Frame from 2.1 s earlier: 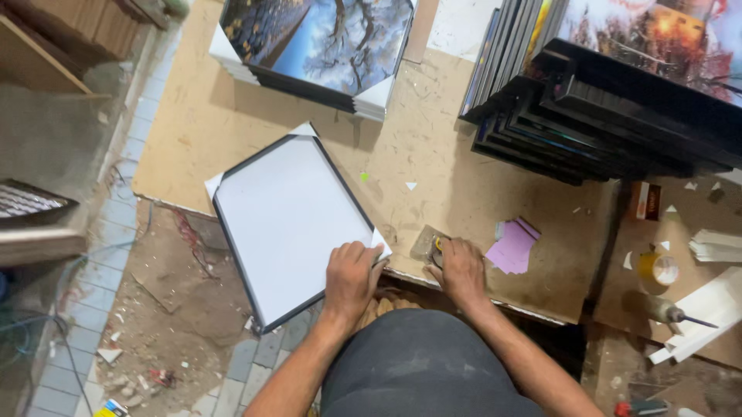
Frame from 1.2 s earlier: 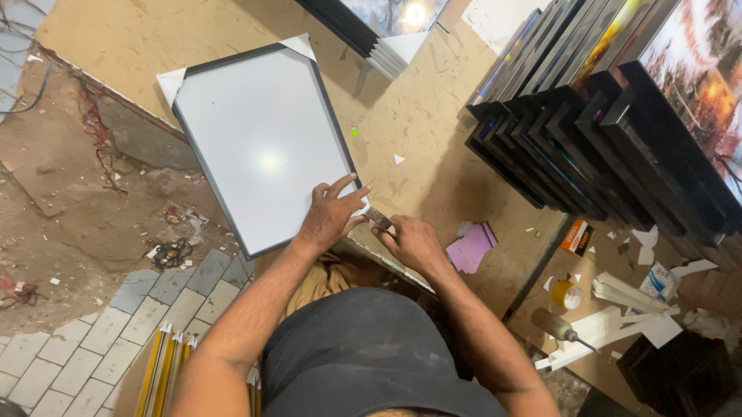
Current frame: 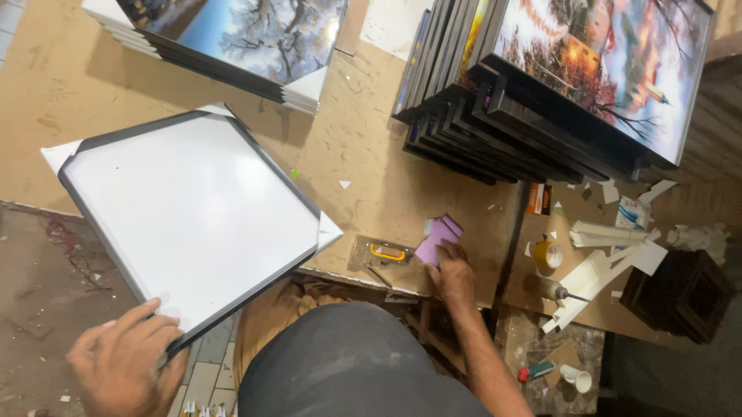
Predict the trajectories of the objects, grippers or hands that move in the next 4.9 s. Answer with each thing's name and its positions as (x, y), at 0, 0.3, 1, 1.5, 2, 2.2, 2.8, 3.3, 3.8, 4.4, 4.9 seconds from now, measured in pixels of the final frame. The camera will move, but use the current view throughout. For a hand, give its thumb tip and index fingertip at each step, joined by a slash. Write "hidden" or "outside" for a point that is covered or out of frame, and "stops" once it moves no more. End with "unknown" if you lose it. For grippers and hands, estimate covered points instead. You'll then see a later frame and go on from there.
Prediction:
black-framed picture with fiery orange sky: (191, 220) (97, 240) outside outside outside outside (71, 136) (118, 141) (118, 141) (94, 148) outside
metal staple gun with yellow handle: (383, 255) (383, 255) (383, 255) (383, 255) (383, 255) (377, 255) (360, 257) (325, 256) (293, 252) (300, 250) (330, 234)
white and purple card corner protector: (438, 241) (430, 239) (310, 160) (158, 111) (191, 175) (184, 208) (244, 226) (256, 215) (256, 217) (247, 218) (225, 200)
left hand: (187, 339)/(181, 326) (85, 334)/(96, 292) (138, 158)/(50, 33) (120, 119)/outside (147, 197)/(93, 139) (152, 230)/(146, 154) (236, 241)/(236, 228) (266, 223)/(261, 209) (265, 227)/(264, 212) (240, 232)/(250, 198) (113, 191)/(109, 170)
right hand: (415, 259)/(435, 234) (422, 245)/(422, 232) (310, 173)/(328, 147) (200, 140)/(211, 115) (200, 166)/(211, 157) (192, 170)/(211, 211) (320, 257)/(346, 228) (296, 249)/(315, 249) (266, 248)/(274, 245) (260, 234)/(284, 237) (244, 197)/(255, 158)

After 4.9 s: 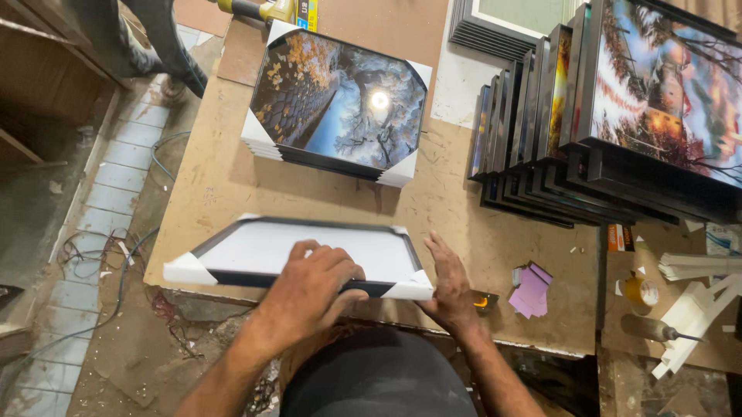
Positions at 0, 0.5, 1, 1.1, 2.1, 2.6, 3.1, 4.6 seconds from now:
black-framed picture with fiery orange sky: (304, 255) (336, 172) (333, 92) (334, 90) (331, 116) stops
black-framed picture of winter village: (670, 93) (670, 93) (670, 93) (670, 93) (670, 93) (640, 135) (427, 226) (314, 285)
white and purple card corner protector: (412, 287) (483, 117) (427, 39) (424, 35) (440, 76) (440, 76) (440, 76) hidden
left hand: (360, 296)/(354, 279) (235, 186)/(190, 159) (285, 53)/(258, 50) (296, 73)/(240, 28) (301, 224)/(270, 201) (304, 248)/(290, 224) (336, 226)/(333, 200) (454, 303)/(458, 282)
right hand: (417, 281)/(431, 249) (443, 188)/(442, 182) (402, 76)/(420, 74) (395, 81)/(436, 67) (548, 180)/(557, 166) (590, 212)/(562, 194) (507, 308)/(515, 282) (515, 309)/(515, 302)

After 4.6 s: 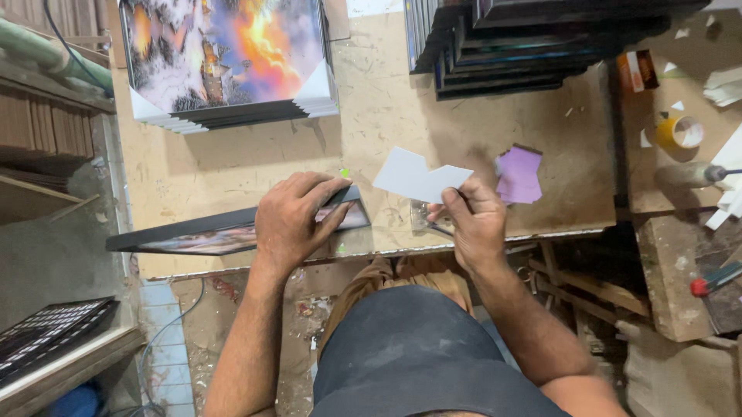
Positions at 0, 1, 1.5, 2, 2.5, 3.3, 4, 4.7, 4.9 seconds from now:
black-framed picture of winter village: (232, 232) (208, 249) (219, 270) (283, 236) (300, 218) (304, 218) (292, 231) (300, 223) (301, 215)
metal staple gun with yellow handle: (429, 218) (429, 218) (429, 218) (440, 211) (431, 219) (401, 220) (431, 216) stops
white and purple card corner protector: (420, 177) (355, 201) (352, 239) (361, 216) (365, 208) (356, 212) (396, 177) (257, 213) hidden
white and purple card corner protector: hidden hidden hidden hidden hidden hidden (504, 178) (378, 154) (270, 222)
left hand: (349, 206)/(344, 182) (339, 211)/(330, 199) (345, 257)/(347, 218) (358, 230)/(358, 213) (376, 214)/(375, 199) (371, 218)/(366, 198) (258, 319)/(254, 305) (217, 255)/(155, 224) (234, 274)/(146, 226)
right hand: (446, 192)/(444, 184) (359, 214)/(368, 199) (334, 227)/(346, 239) (417, 235)/(426, 202) (404, 224)/(424, 220) (377, 225)/(395, 219) (497, 197)/(500, 173) (403, 177)/(404, 165) (307, 215)/(308, 203)

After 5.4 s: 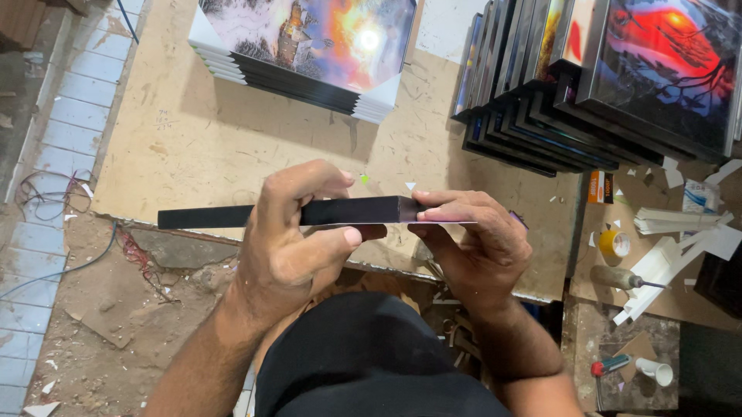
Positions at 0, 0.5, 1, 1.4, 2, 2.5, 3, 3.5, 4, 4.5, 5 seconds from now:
black-framed picture of winter village: (307, 213) (283, 235) (320, 254) (274, 238) (261, 208) (258, 210) (254, 215) (266, 216) (296, 206) (293, 202) (316, 184)
metal staple gun with yellow handle: hidden hidden hidden (440, 254) (396, 254) (383, 253) (397, 255) (438, 247) stops
white and purple card corner protector: hidden hidden hidden (311, 141) (283, 117) (280, 116) (275, 122) (296, 124) hidden hidden hidden
white and purple card corner protector: (400, 222) (401, 253) (370, 279) (366, 267) (362, 241) (360, 242) (356, 247) hidden hidden hidden hidden
left hand: (370, 226)/(355, 224) (393, 286)/(394, 253) (348, 295)/(369, 252) (366, 287)/(365, 266) (379, 246)/(373, 230) (375, 246)/(372, 232) (363, 253)/(353, 222) (262, 250)/(248, 250) (336, 236)/(318, 206) (398, 274)/(419, 249) (421, 237)/(437, 215)
right hand: (412, 227)/(430, 209) (421, 252)/(416, 236) (422, 231)/(422, 234) (424, 271)/(440, 244) (385, 260)/(395, 254) (363, 256)/(378, 248) (377, 261)/(395, 247) (357, 266)/(347, 242) (485, 248)/(515, 216) (508, 247)/(514, 247) (516, 252)/(513, 239)

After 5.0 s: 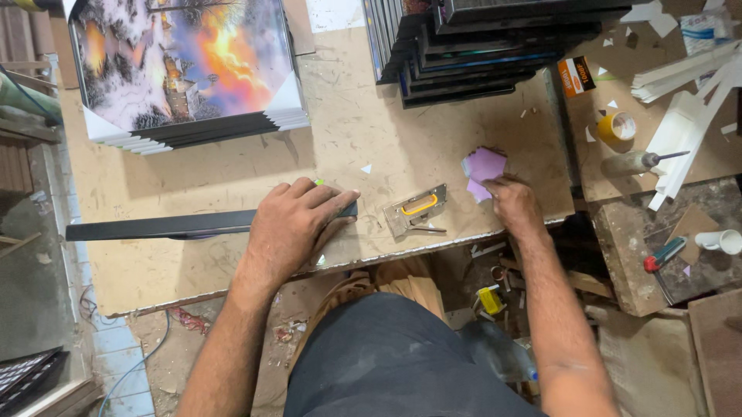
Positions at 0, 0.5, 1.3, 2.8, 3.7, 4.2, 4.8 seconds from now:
black-framed picture of winter village: (209, 224) (225, 206) (235, 205) (268, 231) (246, 226) (237, 236) (232, 248)
metal staple gun with yellow handle: (416, 211) (416, 211) (416, 211) (411, 210) (373, 220) (363, 223) (378, 230)
white and purple card corner protector: hidden hidden hidden (173, 226) (155, 230) (141, 241) (129, 254)
white and purple card corner protector: hidden hidden hidden (299, 138) (274, 134) (263, 139) (250, 148)
white and purple card corner protector: (481, 180) (393, 181) (348, 178) (363, 218) (341, 211) (333, 220) (325, 230)
left hand: (347, 224)/(353, 195) (347, 206)/(346, 172) (347, 194)/(333, 178) (367, 229)/(368, 215) (357, 213)/(352, 203) (352, 220)/(345, 208) (327, 252)/(313, 211)
right hand: (486, 185)/(477, 174) (409, 199)/(413, 190) (357, 199)/(364, 186) (403, 235)/(403, 201) (367, 230)/(379, 220) (348, 229)/(366, 225) (365, 236)/(391, 222)

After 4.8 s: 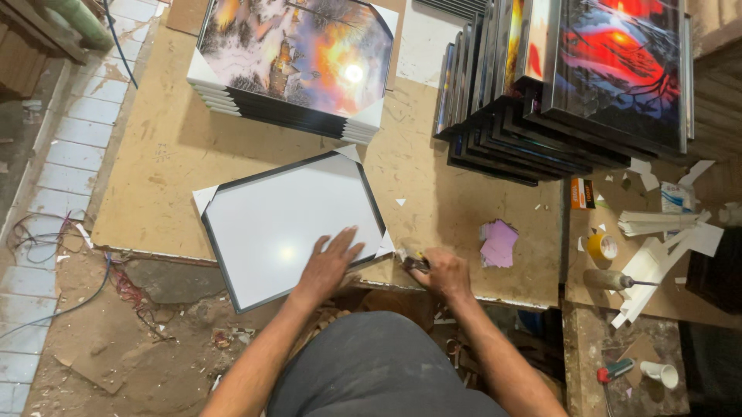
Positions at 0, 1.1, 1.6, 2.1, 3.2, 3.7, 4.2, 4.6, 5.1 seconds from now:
black-framed picture of winter village: (292, 229) (298, 266) (302, 240) (319, 240) (318, 265) (342, 277) (353, 282) (332, 242) (316, 240)
metal staple gun with yellow handle: (414, 263) (490, 269) (490, 269) (490, 269) (490, 269) (490, 269) (490, 269) (461, 260) (440, 262)
white and purple card corner protector: (204, 198) (128, 306) (173, 257) (186, 258) (211, 269) (253, 290) (257, 382) (342, 337) (336, 331)
white and purple card corner protector: (349, 152) hidden hidden hidden hidden hidden hidden (252, 219) (241, 221)
white and purple card corner protector: (385, 244) (425, 223) hidden hidden hidden (497, 257) (434, 197) (334, 155) (322, 156)
white and purple card corner protector: hidden (495, 246) (449, 215) (378, 238) (372, 264) (398, 309) (397, 279) (418, 261) (410, 258)
left hand: (375, 264)/(378, 225) (277, 299)/(264, 254) (361, 239)/(356, 193) (370, 248)/(350, 196) (368, 285)/(367, 263) (383, 326)/(396, 275) (386, 305)/(388, 275) (423, 257)/(420, 258) (422, 262)/(416, 252)
right hand: (398, 264)/(425, 260) (501, 248)/(502, 246) (470, 236)/(483, 225) (403, 243)/(419, 226) (392, 285)/(400, 250) (374, 282)/(381, 305) (438, 249)/(447, 236) (445, 274)/(462, 256) (429, 268)/(439, 266)

